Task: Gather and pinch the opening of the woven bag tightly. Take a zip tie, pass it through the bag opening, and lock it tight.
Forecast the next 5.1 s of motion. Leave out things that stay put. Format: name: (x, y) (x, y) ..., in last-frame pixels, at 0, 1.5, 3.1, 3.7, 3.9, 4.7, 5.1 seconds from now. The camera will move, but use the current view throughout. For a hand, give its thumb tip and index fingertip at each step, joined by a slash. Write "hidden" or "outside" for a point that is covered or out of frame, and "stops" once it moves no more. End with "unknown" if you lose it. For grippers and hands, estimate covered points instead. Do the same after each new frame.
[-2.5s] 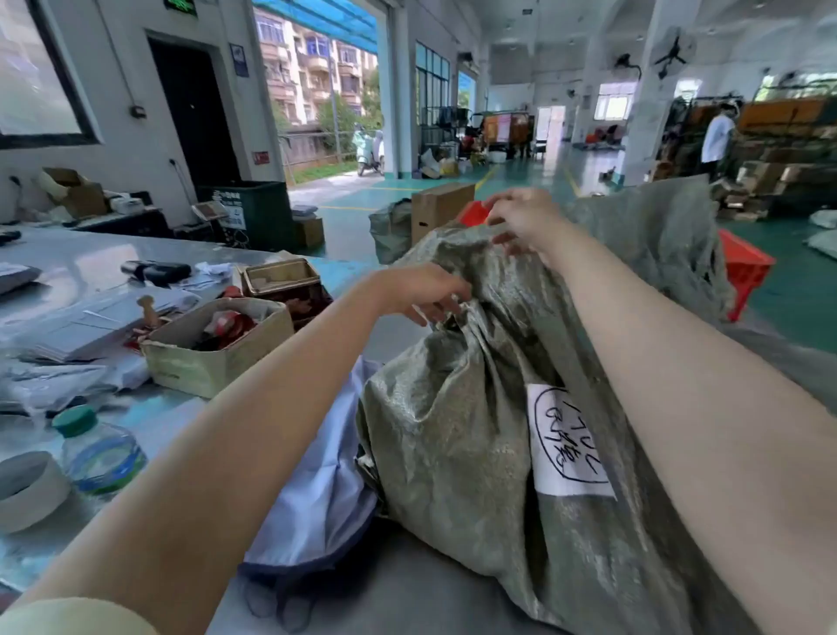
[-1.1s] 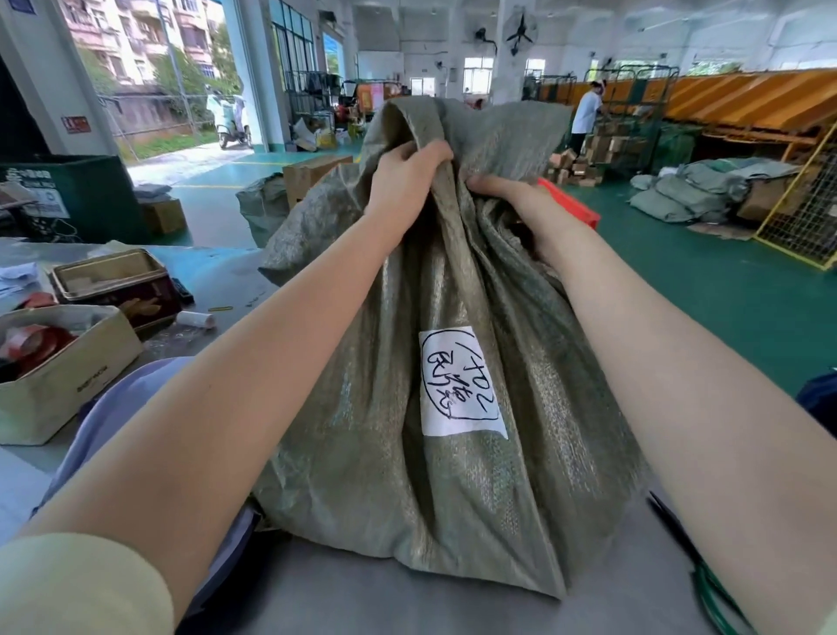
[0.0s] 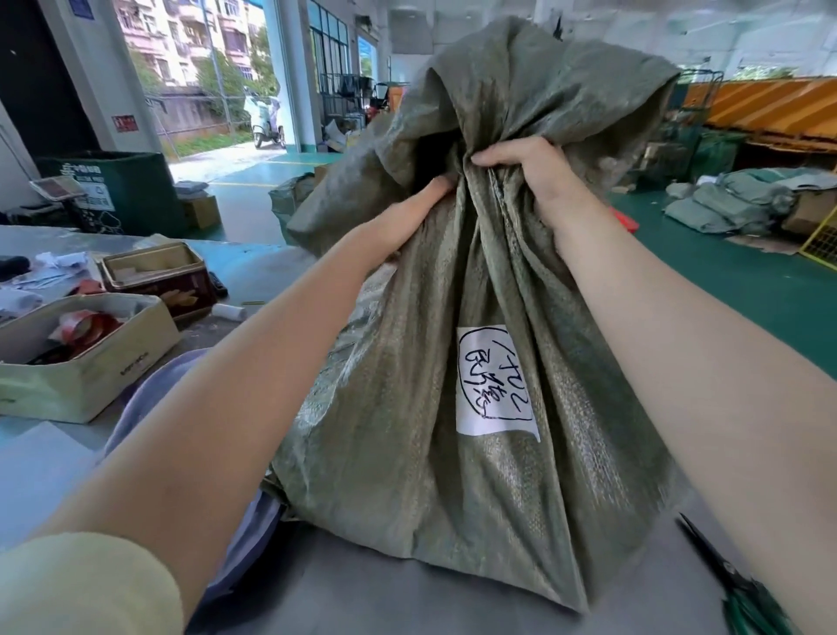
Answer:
gray-green woven bag: (477, 347) (457, 321) (449, 411) (390, 395) (410, 392) (520, 422) (520, 422)
left hand: (474, 165)/(453, 211) (438, 231)/(425, 232) (559, 408)/(538, 378) (530, 420)/(514, 390) (575, 425)/(560, 358) (742, 505)/(746, 508) (778, 523)/(802, 549)
right hand: (468, 163)/(471, 149) (426, 172)/(445, 175) (539, 375)/(560, 394) (605, 417)/(619, 417) (642, 433)/(650, 432) (780, 503)/(747, 486) (805, 526)/(793, 495)

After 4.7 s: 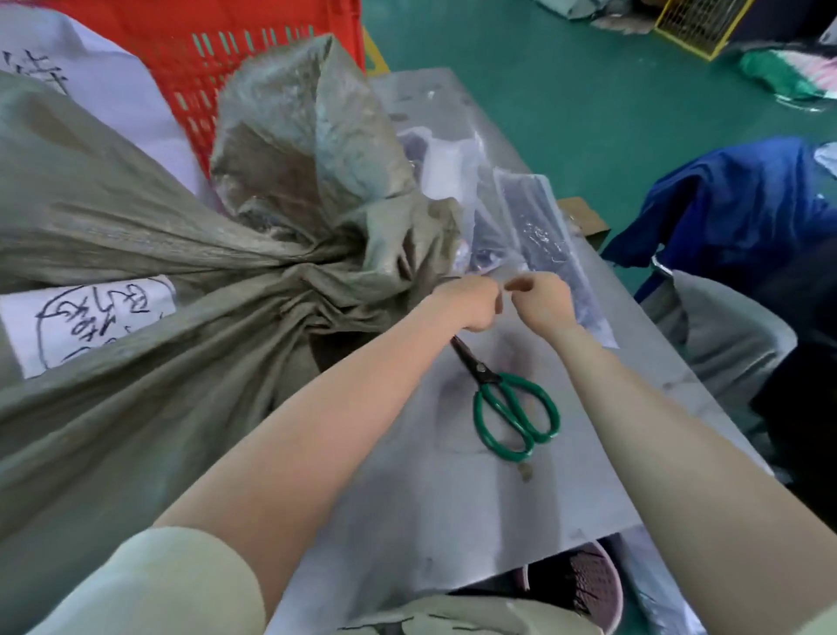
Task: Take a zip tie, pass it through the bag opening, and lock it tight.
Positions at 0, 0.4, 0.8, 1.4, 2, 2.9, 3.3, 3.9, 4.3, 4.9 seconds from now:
gray-green woven bag: (170, 301) (170, 301) (170, 301) (170, 301) (170, 301) (170, 301) (56, 359) (11, 369) (32, 353) (52, 341)
black zip tie: hidden hidden hidden hidden (473, 321) (420, 333) (387, 387) (375, 394) (376, 379) (349, 370)
clear plastic zip tie packet: (552, 249) (542, 246) (547, 250) (544, 254) (543, 259) (541, 270) stops
left hand: (483, 311)/(497, 310) (527, 314)/(542, 331) (492, 317)/(502, 316) (497, 330)/(501, 325) (464, 336)/(460, 341) (394, 389)/(383, 391) (348, 338)/(346, 331) (357, 291)/(371, 302) (313, 265)/(306, 240) (287, 237)/(280, 258)
right hand: (525, 296)/(506, 288) (551, 309)/(550, 283) (534, 304)/(519, 279) (524, 307)/(504, 286) (481, 295)/(490, 287) (435, 329)/(429, 327) (392, 376)/(384, 381) (362, 366)/(360, 381) (347, 345)/(334, 357) (326, 320)/(322, 316)

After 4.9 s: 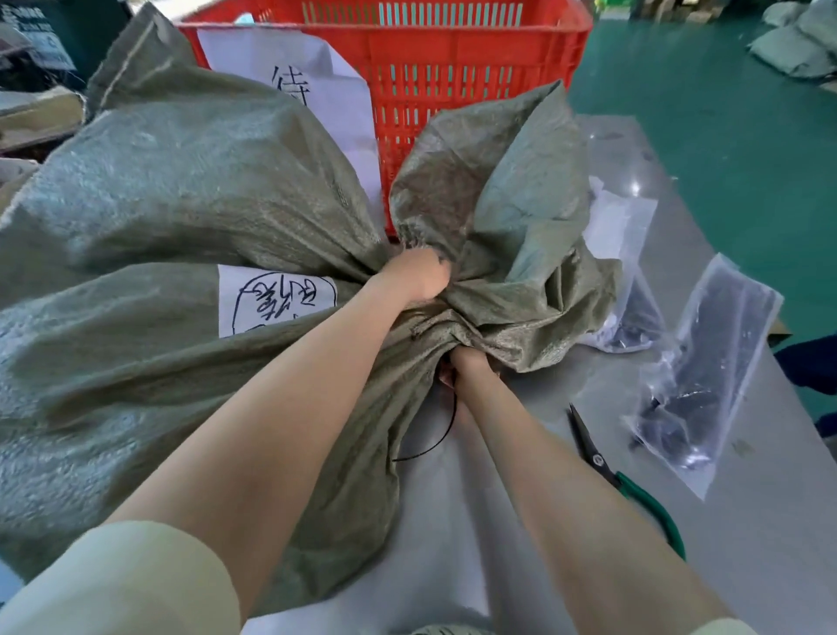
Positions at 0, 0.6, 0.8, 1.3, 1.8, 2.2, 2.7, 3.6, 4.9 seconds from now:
black zip tie: (454, 406) (453, 389) (469, 402) (431, 368) (443, 318) (453, 326) (453, 341) (452, 348) (452, 352)
left hand: (441, 263)/(426, 278) (418, 297)/(407, 300) (410, 286)/(400, 285) (429, 217)/(439, 234) (436, 277)/(456, 286) (442, 314)/(449, 317) (432, 337)/(446, 334) (462, 311)/(450, 316) (461, 317)/(452, 325)
right hand: (446, 348)/(446, 345) (439, 342)/(442, 340) (439, 343)/(441, 339) (428, 373)/(420, 377) (437, 359)/(423, 351) (443, 340)/(439, 338) (459, 312)/(462, 312) (457, 330)/(466, 333) (454, 336)/(460, 338)

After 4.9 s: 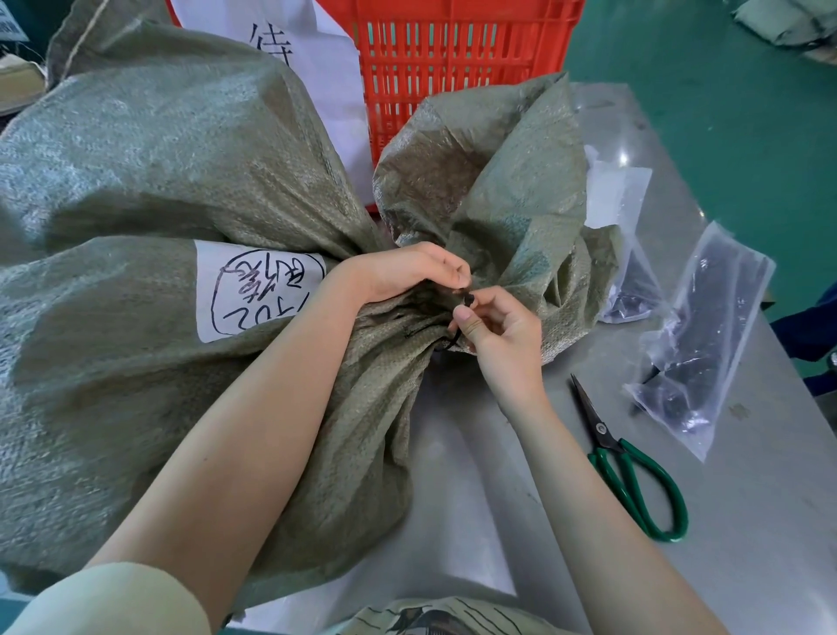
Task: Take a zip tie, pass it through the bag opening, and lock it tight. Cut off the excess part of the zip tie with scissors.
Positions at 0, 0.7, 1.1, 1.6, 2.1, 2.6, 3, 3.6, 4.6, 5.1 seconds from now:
gray-green woven bag: (229, 295) (229, 295) (229, 295) (229, 295) (229, 295) (229, 295) (229, 295) (228, 293) (218, 280) (207, 284)
black zip tie: (455, 325) (457, 316) (456, 316) (458, 315) (455, 315) (450, 322) (448, 327) (441, 313) (423, 331) (490, 358)
left hand: (463, 288)/(455, 296) (458, 279)/(453, 288) (458, 280)/(452, 288) (456, 277)/(450, 285) (459, 282)/(456, 290) (467, 289)/(475, 285) (458, 295)/(468, 293) (425, 282)/(434, 285) (405, 312)/(416, 297) (468, 343)/(479, 314)
right hand: (456, 308)/(464, 309) (465, 295)/(465, 315) (462, 294)/(463, 311) (467, 294)/(465, 309) (470, 292)/(466, 307) (464, 297)/(456, 313) (459, 295)/(452, 318) (472, 374)/(467, 399) (421, 342)/(424, 363) (490, 355)/(471, 378)

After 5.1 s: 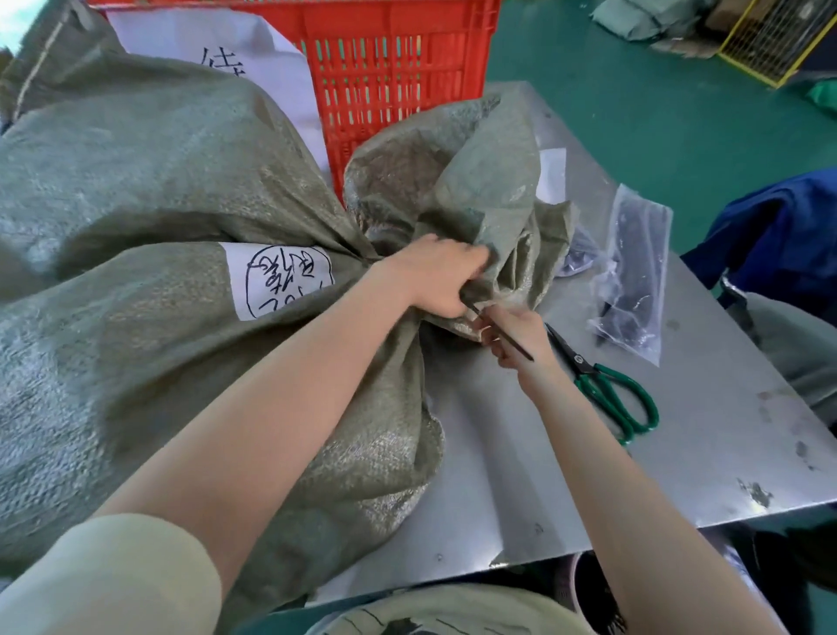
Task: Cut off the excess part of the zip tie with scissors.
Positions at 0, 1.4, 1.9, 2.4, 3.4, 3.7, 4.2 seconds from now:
black zip tie: (481, 317) (418, 285) (414, 250) (411, 237) (413, 242) (413, 241) (416, 278)
green-handled scissors: (604, 386) (544, 329) (511, 320) (474, 289) (456, 278) (452, 282) (459, 287)
left hand: (466, 302)/(471, 276) (458, 282)/(473, 243) (437, 227)/(449, 226) (411, 213)/(411, 218) (418, 211)/(422, 212) (419, 210)/(423, 212) (416, 183)/(424, 192)
right hand: (484, 311)/(476, 330) (539, 333)/(560, 328) (505, 328)/(526, 317) (468, 291)/(494, 277) (449, 280)/(473, 266) (447, 283)/(473, 286) (457, 284)/(488, 295)

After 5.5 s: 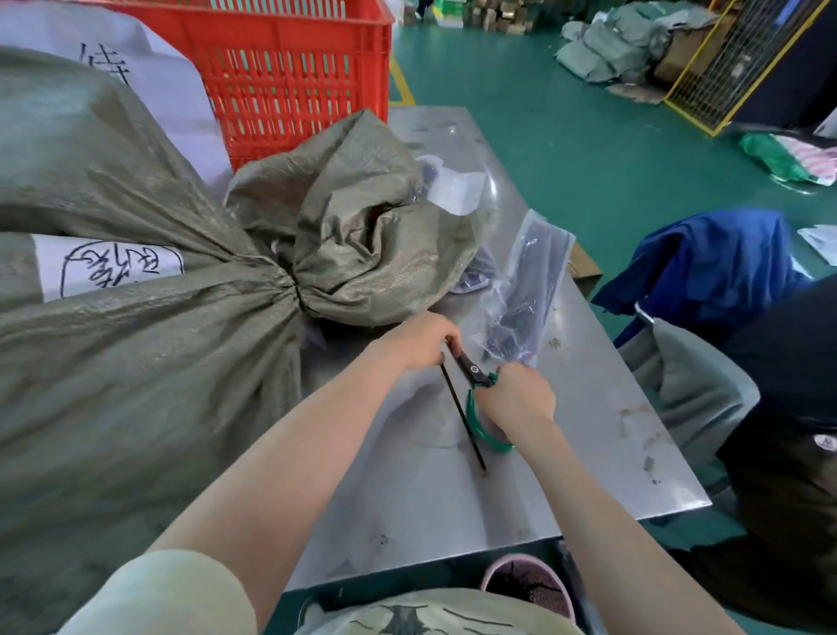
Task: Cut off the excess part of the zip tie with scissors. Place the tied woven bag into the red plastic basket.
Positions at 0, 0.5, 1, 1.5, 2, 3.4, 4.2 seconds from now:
gray-green woven bag: (157, 301) (107, 313) (130, 314) (227, 280) (231, 208) (199, 75) outside
black zip tie: (297, 291) (274, 251) (250, 209) outside outside hidden hidden
black zip tie tail piece: (462, 416) (405, 378) (405, 378) (405, 378) (405, 378) hidden hidden
left hand: (432, 352)/(453, 354) (302, 257)/(322, 263) (223, 234)/(191, 233) (50, 18)/(26, 65) outside outside unknown
right hand: (490, 388)/(498, 389) (313, 325)/(322, 348) (241, 249)/(255, 242) (135, 46)/(125, 54) outside outside outside

